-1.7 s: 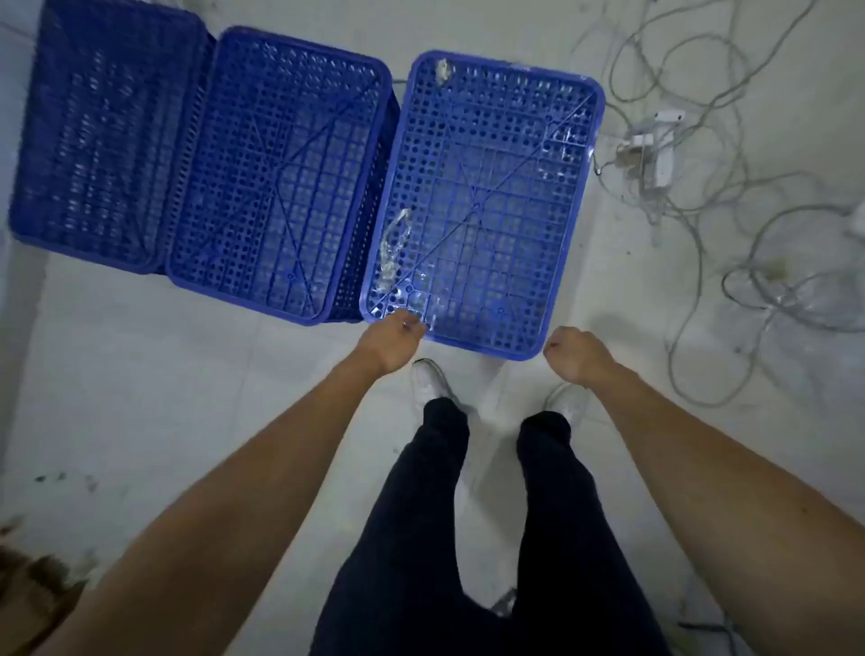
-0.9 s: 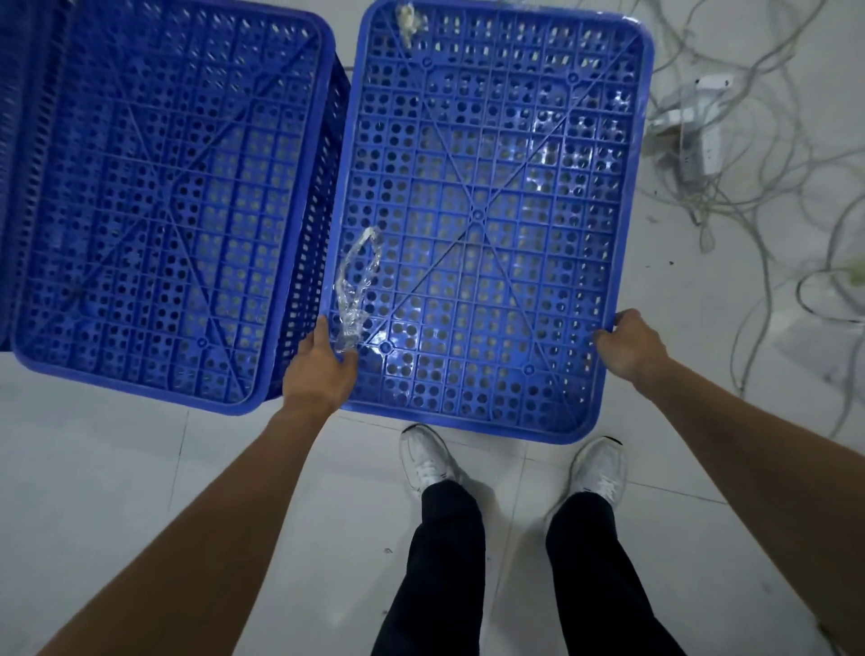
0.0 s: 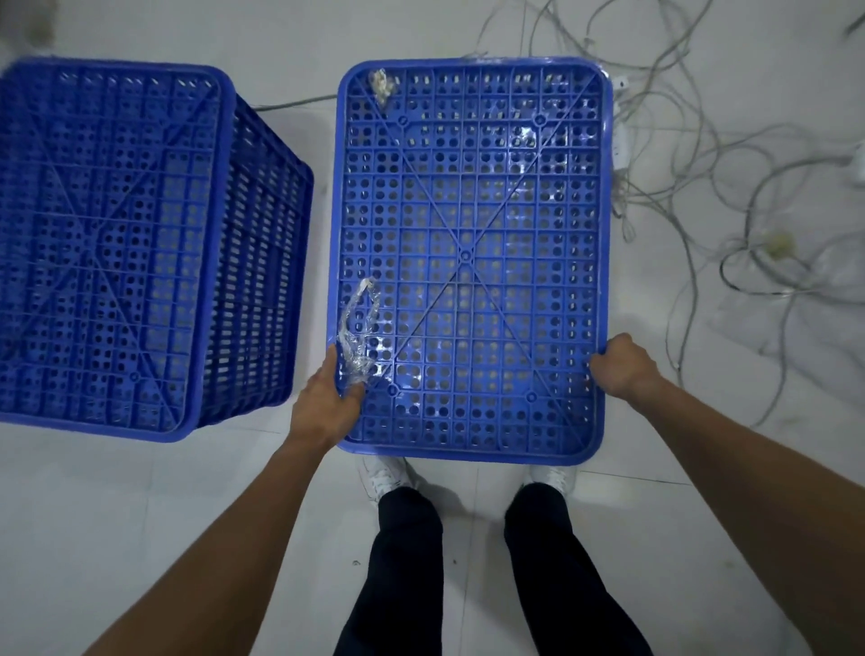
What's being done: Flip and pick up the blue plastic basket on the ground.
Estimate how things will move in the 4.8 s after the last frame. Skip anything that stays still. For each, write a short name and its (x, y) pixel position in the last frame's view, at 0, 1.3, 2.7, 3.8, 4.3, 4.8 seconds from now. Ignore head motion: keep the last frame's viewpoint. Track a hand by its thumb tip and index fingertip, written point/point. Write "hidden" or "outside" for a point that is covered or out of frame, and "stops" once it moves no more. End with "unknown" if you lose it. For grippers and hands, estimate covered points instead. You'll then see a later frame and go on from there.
blue perforated plastic basket: (468, 258) (423, 250) (411, 253) (518, 280) (484, 291) (446, 288)
left hand: (365, 378)/(332, 341) (420, 331)/(424, 316) (295, 299)/(281, 301) (387, 348)/(376, 314) (360, 356)/(326, 348) (420, 346)/(398, 337)
right hand: (595, 357)/(611, 356) (471, 360)/(498, 359) (529, 336)/(524, 375) (632, 357)/(636, 389) (515, 382)/(551, 428) (413, 391)/(418, 381)

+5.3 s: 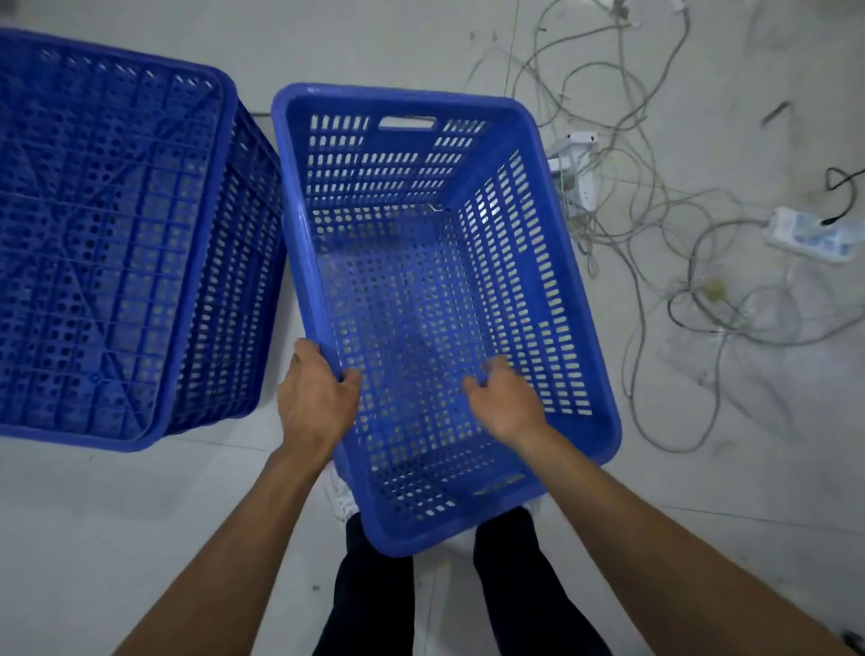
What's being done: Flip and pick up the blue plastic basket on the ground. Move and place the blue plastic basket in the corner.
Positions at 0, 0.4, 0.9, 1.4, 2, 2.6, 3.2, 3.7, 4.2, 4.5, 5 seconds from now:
blue perforated plastic basket: (435, 314) (436, 287) (435, 278) (436, 280) (450, 290) (502, 358) hidden hidden hidden hidden hidden
left hand: (351, 368)/(324, 364) (326, 332)/(303, 326) (325, 328)/(304, 320) (320, 313)/(316, 320) (309, 310)/(288, 295) (65, 352)/(28, 366) unknown
right hand: (461, 377)/(484, 365) (548, 404)/(568, 383) (558, 330)/(579, 326) (560, 291)/(577, 273) (578, 292)/(590, 293) (781, 189)/(815, 189) unknown

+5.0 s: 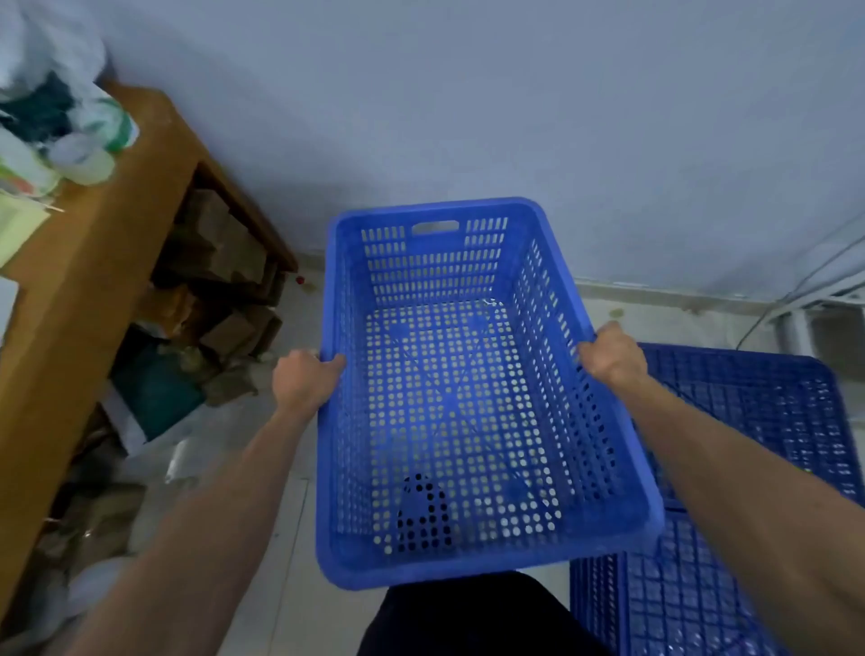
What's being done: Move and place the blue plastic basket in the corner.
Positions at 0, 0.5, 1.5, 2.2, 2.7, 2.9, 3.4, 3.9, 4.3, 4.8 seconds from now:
blue perforated plastic basket: (462, 395) (454, 362) (454, 359) (454, 343) (455, 335) (455, 337) (460, 324) (458, 318) (461, 305) (461, 305)
left hand: (342, 354)/(326, 373) (363, 326)/(358, 346) (434, 392)/(437, 402) (454, 379)/(460, 396) (444, 382)/(428, 378) (432, 387)/(426, 376) (441, 373)/(434, 368) (441, 370)/(430, 359) (442, 359)/(433, 354) (450, 384)/(435, 397)
right hand: (584, 346)/(599, 348) (538, 305)/(548, 306) (490, 277)/(491, 267) (480, 274)/(480, 255) (474, 382)/(468, 378) (481, 393)/(471, 384) (488, 377)/(482, 369) (502, 369)/(498, 364) (506, 354)/(506, 353) (552, 426)/(549, 436)

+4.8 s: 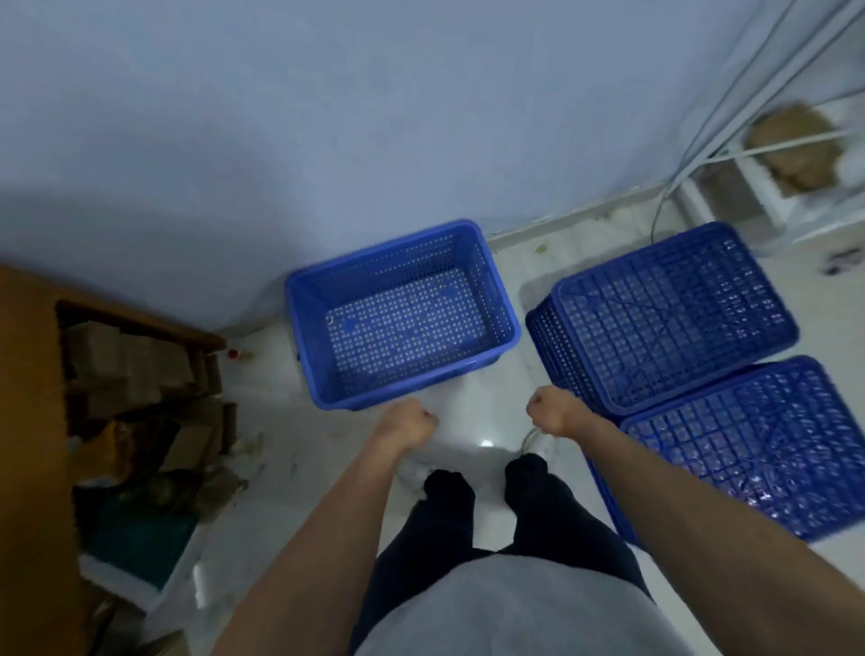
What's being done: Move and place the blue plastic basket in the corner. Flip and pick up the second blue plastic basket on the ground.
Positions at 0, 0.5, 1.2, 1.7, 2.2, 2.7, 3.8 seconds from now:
dark blue perforated plastic basket: (750, 460) (750, 460) (750, 460) (750, 460) (750, 460) (741, 463) (774, 539)
left hand: (432, 417)/(424, 436) (567, 481)/(546, 476) outside (843, 513)/(833, 519) (748, 447)/(733, 444) (694, 433)/(696, 413) (723, 480)/(716, 464)
right hand: (536, 408)/(538, 415) (666, 530)/(663, 546) outside outside (799, 595)/(795, 599) (777, 553)/(778, 564) (828, 649)/outside

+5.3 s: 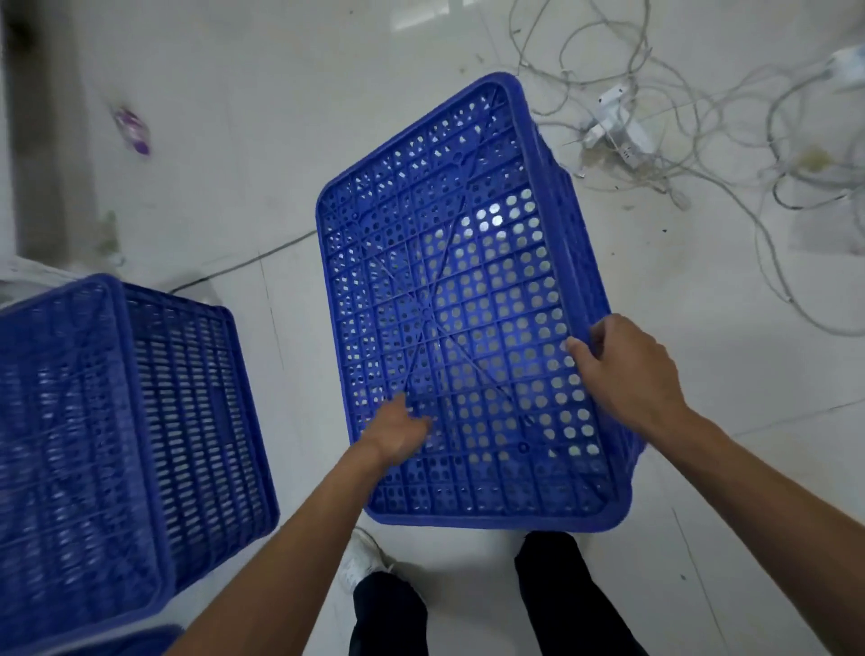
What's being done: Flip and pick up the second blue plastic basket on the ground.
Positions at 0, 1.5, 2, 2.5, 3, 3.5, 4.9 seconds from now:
dark blue perforated plastic basket: (470, 318) (337, 371) (341, 368) (393, 349) (415, 337) (350, 354) (324, 378)
left hand: (429, 416)/(404, 389) (266, 430)/(257, 435) (277, 477)/(270, 442) (325, 466)/(317, 423) (332, 443)/(327, 416) (338, 422)/(348, 425) (251, 469)/(242, 488)
right hand: (570, 337)/(594, 347) (430, 371)/(455, 343) (450, 385)/(471, 398) (505, 376)/(524, 389) (516, 392)/(527, 421) (349, 440)/(374, 453) (437, 364)/(451, 348)

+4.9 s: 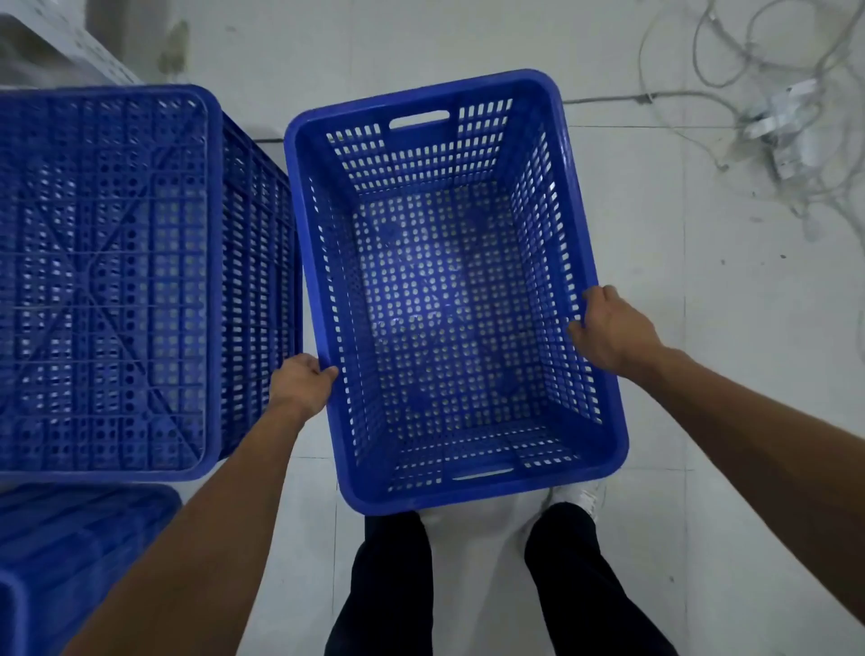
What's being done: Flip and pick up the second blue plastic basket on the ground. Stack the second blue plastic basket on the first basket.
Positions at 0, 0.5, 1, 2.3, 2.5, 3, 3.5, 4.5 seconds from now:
dark blue perforated plastic basket: (449, 295) (447, 294) (450, 304) hidden hidden hidden hidden outside
left hand: (332, 366)/(321, 382) (325, 325)/(313, 308) (330, 325)/(310, 318) unknown
right hand: (576, 320)/(591, 307) (571, 285)/(596, 272) (584, 303)/(603, 292) unknown

